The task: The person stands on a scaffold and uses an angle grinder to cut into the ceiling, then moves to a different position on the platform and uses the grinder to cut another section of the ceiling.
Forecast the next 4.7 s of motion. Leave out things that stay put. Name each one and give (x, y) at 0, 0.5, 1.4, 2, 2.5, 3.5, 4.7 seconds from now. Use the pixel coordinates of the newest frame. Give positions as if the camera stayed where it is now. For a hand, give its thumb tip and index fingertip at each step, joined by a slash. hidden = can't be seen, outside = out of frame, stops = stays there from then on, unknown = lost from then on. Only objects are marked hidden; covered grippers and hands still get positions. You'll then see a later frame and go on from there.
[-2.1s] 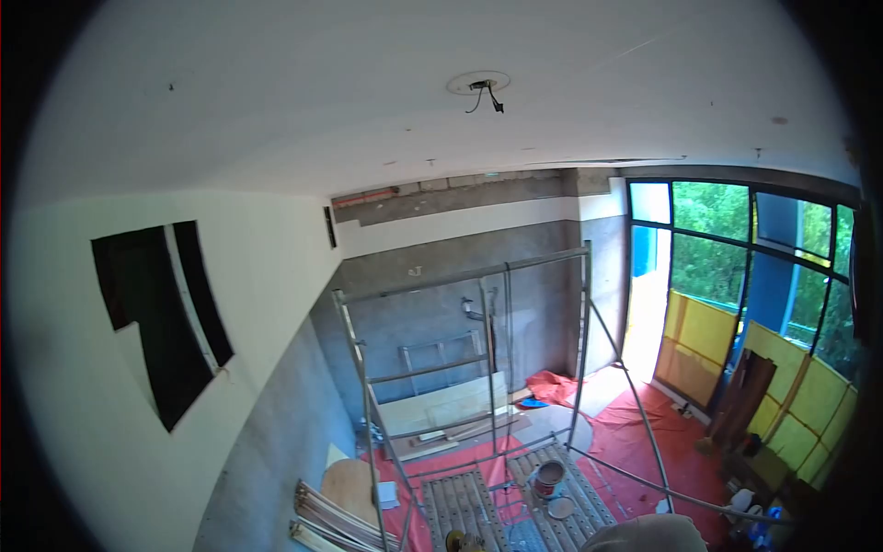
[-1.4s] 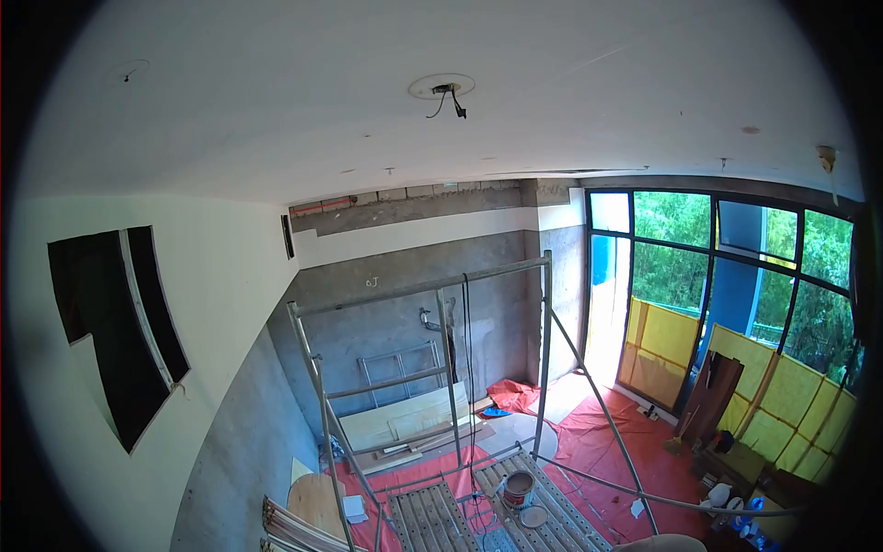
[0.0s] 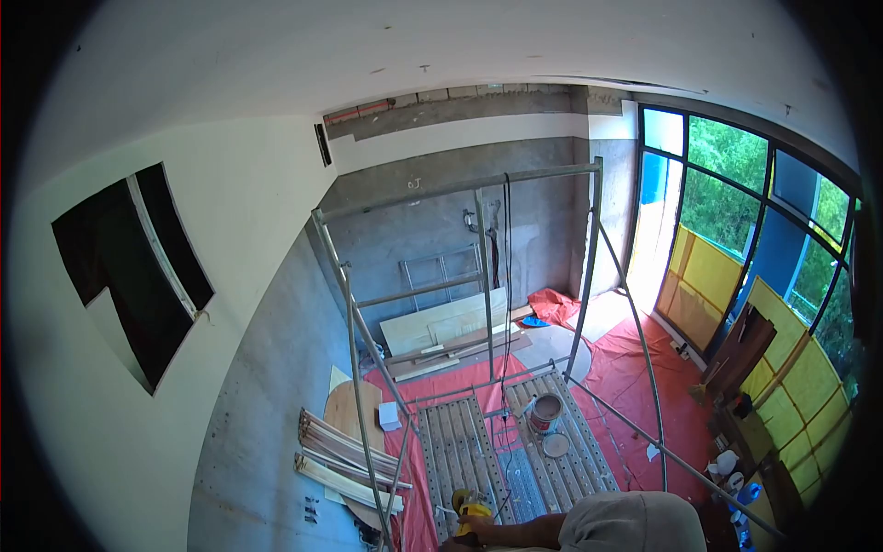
yellow angle grinder: hidden (470, 517) (473, 516) (459, 508) (376, 389) hidden hidden

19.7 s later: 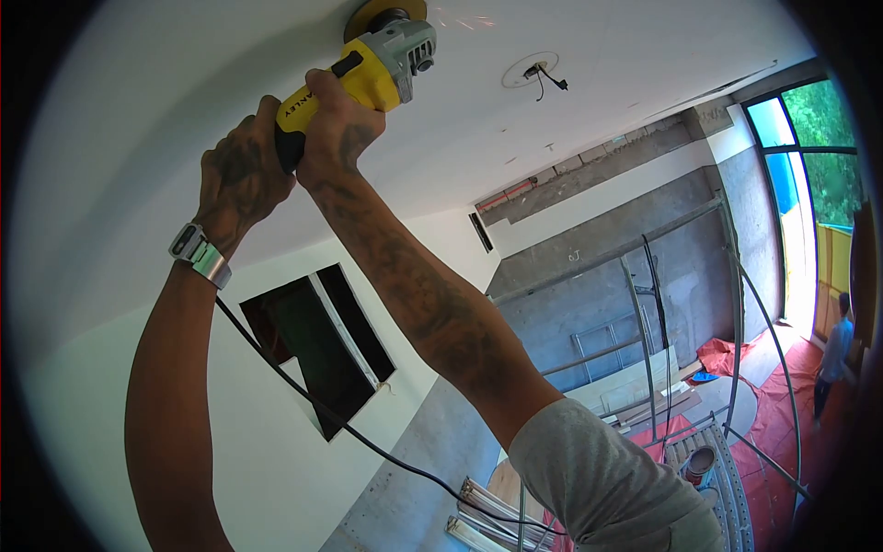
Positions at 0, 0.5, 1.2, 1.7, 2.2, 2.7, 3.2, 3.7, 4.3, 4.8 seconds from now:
yellow angle grinder: (355, 80) (355, 83) (353, 82) (512, 433) outside outside outside (639, 531) (667, 497) hidden
left hand: (300, 152)/(274, 125) (302, 151)/(277, 126) (301, 148)/(276, 132) (496, 484)/(473, 462) outside outside outside outside/(613, 545) (649, 514)/(645, 505) (610, 344)/(606, 333)
right hand: (317, 77)/(339, 76) (317, 79)/(340, 77) (314, 81)/(338, 75) (484, 449)/(495, 432) outside outside outside (631, 530)/(628, 536) (665, 496)/(660, 501) unknown

